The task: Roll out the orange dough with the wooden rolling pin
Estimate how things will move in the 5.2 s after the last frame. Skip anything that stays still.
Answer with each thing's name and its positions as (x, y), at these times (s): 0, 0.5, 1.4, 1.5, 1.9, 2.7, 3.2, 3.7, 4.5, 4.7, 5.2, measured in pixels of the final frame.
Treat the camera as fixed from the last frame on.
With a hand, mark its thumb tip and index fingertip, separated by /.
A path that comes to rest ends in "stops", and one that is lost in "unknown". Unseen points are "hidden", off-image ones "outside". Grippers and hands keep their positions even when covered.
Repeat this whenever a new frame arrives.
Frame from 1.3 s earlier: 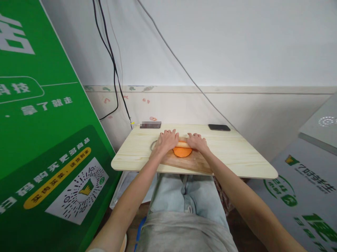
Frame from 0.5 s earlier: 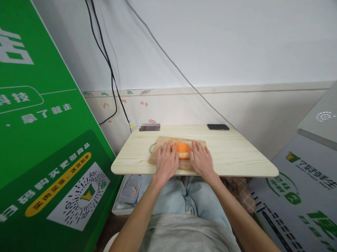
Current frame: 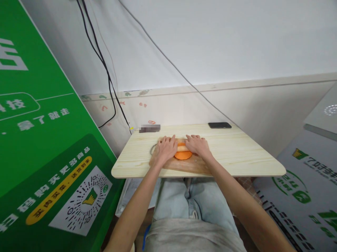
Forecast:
wooden rolling pin: (182, 148) (183, 150) (185, 140) (184, 140) (184, 141) (185, 140) (185, 140) (185, 140) (185, 140) (184, 140) (181, 150)
left hand: (175, 141)/(174, 136) (176, 143)/(175, 138) (171, 142)/(167, 140) (182, 150)/(175, 142) (186, 159)/(179, 143) (185, 155)/(173, 140) (185, 157)/(176, 140) (186, 158)/(178, 141) (186, 160)/(179, 143) (183, 157)/(176, 142) (166, 144)/(166, 139)
right hand: (187, 140)/(187, 138) (187, 142)/(185, 138) (201, 133)/(199, 145) (200, 133)/(199, 145) (201, 133)/(198, 145) (204, 130)/(199, 144) (205, 130)/(199, 144) (205, 131)/(198, 144) (204, 131)/(198, 144) (201, 130)/(198, 143) (191, 138)/(193, 146)

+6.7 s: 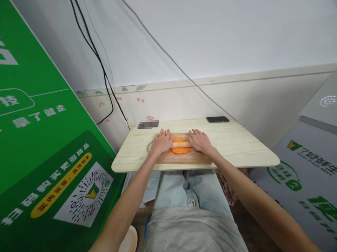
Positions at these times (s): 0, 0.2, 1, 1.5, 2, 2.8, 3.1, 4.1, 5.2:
left hand: (171, 138)/(169, 131) (171, 141)/(169, 134) (170, 142)/(168, 135) (171, 138)/(168, 131) (171, 137)/(168, 130) (173, 137)/(171, 130) (173, 141)/(171, 132) (173, 141)/(171, 134) (180, 153)/(177, 138)

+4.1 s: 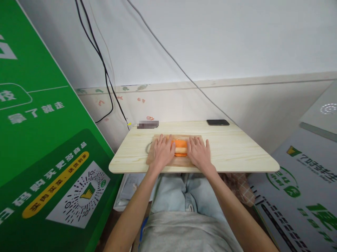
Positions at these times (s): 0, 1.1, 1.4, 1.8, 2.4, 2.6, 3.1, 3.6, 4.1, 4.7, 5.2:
left hand: (173, 143)/(170, 135) (180, 155)/(177, 139) (181, 154)/(177, 139) (178, 149)/(175, 139) (174, 147)/(173, 141) (173, 141)/(173, 135) (173, 145)/(173, 140) (172, 148)/(171, 141) (176, 135)/(176, 132) (170, 148)/(168, 140) (174, 136)/(173, 130)
right hand: (189, 141)/(190, 136) (187, 142)/(187, 140) (187, 142)/(187, 140) (188, 144)/(190, 138) (189, 146)/(190, 141) (189, 141)/(189, 140) (189, 146)/(190, 141) (189, 150)/(190, 142) (190, 138)/(190, 136) (187, 153)/(189, 143) (186, 137)/(186, 130)

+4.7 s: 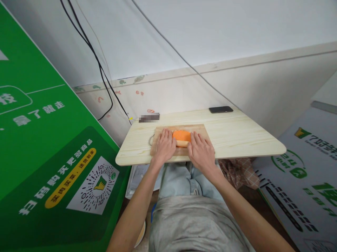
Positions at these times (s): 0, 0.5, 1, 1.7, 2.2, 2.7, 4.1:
wooden rolling pin: (182, 143) (184, 134) (183, 136) (184, 136) (185, 136) (186, 141) (185, 136)
left hand: (173, 138)/(171, 131) (176, 127)/(175, 121) (177, 128)/(177, 124) (177, 128)/(177, 129) (177, 129)/(177, 128) (177, 137)/(176, 131) (176, 128)/(176, 126)
right hand: (190, 142)/(191, 132) (188, 127)/(188, 120) (189, 143)/(179, 132) (188, 143)/(179, 131) (188, 130)/(184, 128) (194, 133)/(192, 126) (190, 133)/(193, 135)

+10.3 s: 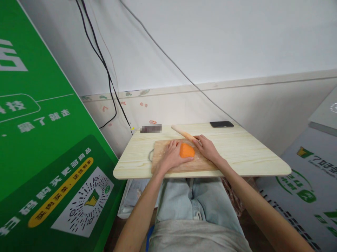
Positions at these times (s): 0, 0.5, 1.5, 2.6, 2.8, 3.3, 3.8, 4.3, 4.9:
wooden rolling pin: (187, 135) (187, 135) (188, 136) (187, 136) (184, 142) (183, 148) (184, 156) (185, 148) (186, 148)
left hand: (193, 158)/(185, 145) (193, 159)/(187, 140) (189, 157)/(187, 141) (173, 140)/(171, 132) (170, 137)/(168, 131) (169, 142)/(172, 136) (171, 153)/(171, 145) (173, 143)/(174, 138) (178, 136)/(176, 133)
right hand: (193, 140)/(191, 138) (193, 140)/(191, 138) (194, 140)/(192, 138) (193, 140)/(191, 139) (191, 144)/(189, 142) (192, 144)/(190, 139) (195, 155)/(194, 146) (194, 143)/(191, 140) (194, 143)/(193, 133)

